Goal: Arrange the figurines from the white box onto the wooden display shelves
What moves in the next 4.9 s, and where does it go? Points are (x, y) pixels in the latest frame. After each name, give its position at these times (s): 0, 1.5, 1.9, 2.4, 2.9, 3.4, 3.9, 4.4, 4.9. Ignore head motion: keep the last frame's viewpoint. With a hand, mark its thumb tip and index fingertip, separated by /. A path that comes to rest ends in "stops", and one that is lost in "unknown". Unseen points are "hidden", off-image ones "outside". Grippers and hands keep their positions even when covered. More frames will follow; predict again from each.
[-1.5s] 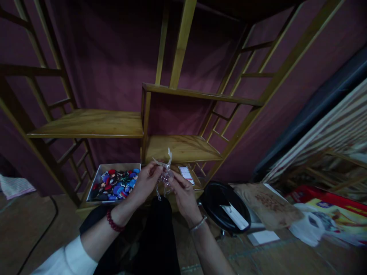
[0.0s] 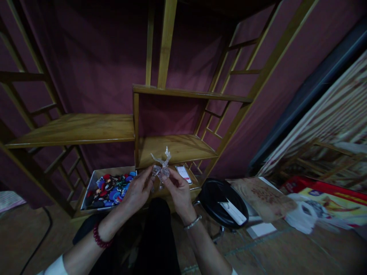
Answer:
clear crystal deer figurine: (162, 171) (212, 145) (226, 133) (245, 113) (259, 91) (260, 66) (251, 67) (252, 63) (245, 64)
left hand: (154, 178)/(156, 166) (198, 154)/(204, 154) (210, 143)/(214, 143) (226, 125)/(227, 127) (237, 103)/(237, 109) (238, 82)/(237, 87) (235, 80)/(234, 85) (236, 76)/(235, 78) (233, 75)/(233, 79)
right hand: (163, 177)/(163, 168) (214, 154)/(210, 144) (232, 140)/(225, 131) (252, 116)/(242, 112) (271, 90)/(258, 88) (273, 61)/(260, 63) (265, 57)/(255, 61) (260, 53)/(254, 59) (251, 54)/(246, 61)

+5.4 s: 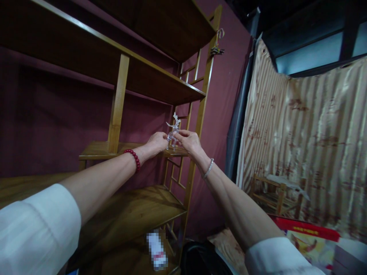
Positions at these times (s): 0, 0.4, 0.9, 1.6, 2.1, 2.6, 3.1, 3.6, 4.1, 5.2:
right hand: (172, 132)/(174, 132) (170, 132)/(172, 131) (169, 134)/(170, 132) (166, 135)/(169, 133) (167, 135)/(170, 134) (168, 135)/(171, 133) (169, 135)/(172, 134) (169, 136)/(170, 135) (169, 136)/(170, 137) (169, 135)/(170, 141)

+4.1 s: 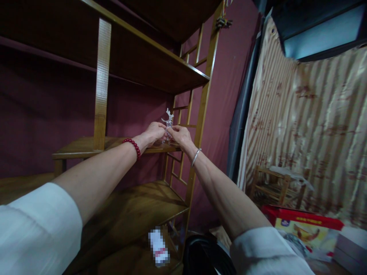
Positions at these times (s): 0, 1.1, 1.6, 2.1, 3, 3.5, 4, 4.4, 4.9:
left hand: (168, 134)/(169, 131) (167, 134)/(168, 134) (170, 136)/(169, 137) (168, 136)/(165, 137) (169, 140)/(167, 139) (169, 140)/(167, 140) (162, 137)/(163, 135) (170, 139)/(172, 141) (160, 160)/(165, 161)
right hand: (167, 128)/(169, 130) (168, 127)/(169, 134) (167, 127)/(169, 134) (175, 124)/(174, 132) (167, 129)/(168, 130) (168, 128)/(168, 131) (181, 126)/(176, 134) (181, 131)/(178, 135) (166, 151)/(161, 150)

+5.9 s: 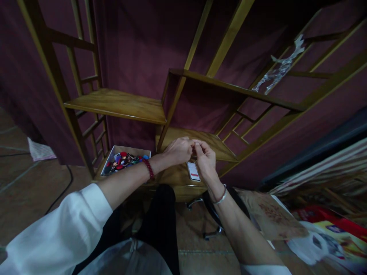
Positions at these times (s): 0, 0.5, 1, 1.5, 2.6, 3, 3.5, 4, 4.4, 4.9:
left hand: (191, 148)/(195, 149) (169, 165)/(172, 169) (146, 181)/(149, 183) (126, 180)/(129, 175) (127, 180)/(129, 171) (126, 179)/(128, 172) (128, 176)/(130, 170) (126, 173)/(126, 165) stops
right hand: (196, 143)/(191, 142) (173, 163)/(170, 161) (150, 179)/(145, 176) (139, 177)/(135, 175) (135, 175)/(134, 171) (138, 175)/(134, 171) (133, 175)/(132, 173) (133, 170)/(135, 172) (132, 168)/(133, 164) (135, 166)/(133, 163)

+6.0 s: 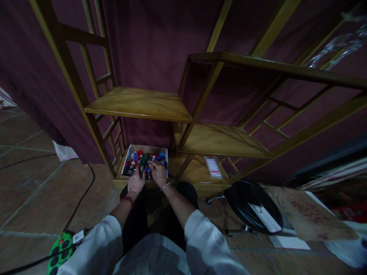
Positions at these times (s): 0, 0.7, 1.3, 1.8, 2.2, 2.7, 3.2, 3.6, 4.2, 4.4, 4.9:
green and brown warrior figurine: (144, 162) (144, 161) (146, 161) (148, 163) (149, 164) (151, 164) (157, 165) (161, 166) (173, 165) (180, 165) (196, 164)
left hand: (144, 172)/(139, 166) (141, 170)/(138, 167) (143, 171)/(140, 167) (145, 171)/(144, 166) (145, 169)/(145, 167) (147, 170)/(147, 165) (153, 172)/(152, 167) (156, 173)/(154, 166) (170, 170)/(164, 160) (176, 169)/(171, 161) (194, 165)/(189, 153)
right hand: (151, 165)/(147, 161) (151, 166)/(152, 157) (151, 167)/(150, 164) (155, 168)/(154, 164) (155, 170)/(154, 167) (157, 172)/(156, 166) (161, 170)/(165, 157) (167, 169)/(165, 159) (180, 168)/(177, 158) (187, 168)/(183, 158) (203, 167)/(201, 155)

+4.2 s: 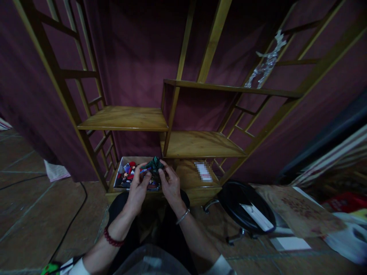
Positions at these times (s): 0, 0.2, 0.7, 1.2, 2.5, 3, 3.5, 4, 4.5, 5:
green and brown warrior figurine: (154, 167) (159, 166) (171, 163) (184, 156) (234, 132) (250, 120) (269, 106) (288, 85) (294, 63) (281, 51)
left hand: (151, 172)/(148, 165) (155, 169)/(153, 164) (169, 164)/(167, 156) (181, 154)/(180, 147) (238, 135)/(228, 131) (253, 128)/(240, 124) (268, 123)/(266, 107) (282, 102)/(282, 82) (288, 81)/(287, 62) (269, 70)/(269, 51)
right hand: (161, 170)/(159, 162) (166, 169)/(164, 161) (179, 166)/(177, 157) (189, 165)/(193, 150) (235, 151)/(236, 138) (253, 139)/(255, 127) (271, 128)/(274, 114) (287, 106)/(289, 91) (288, 90)/(290, 73) (280, 77)/(284, 59)

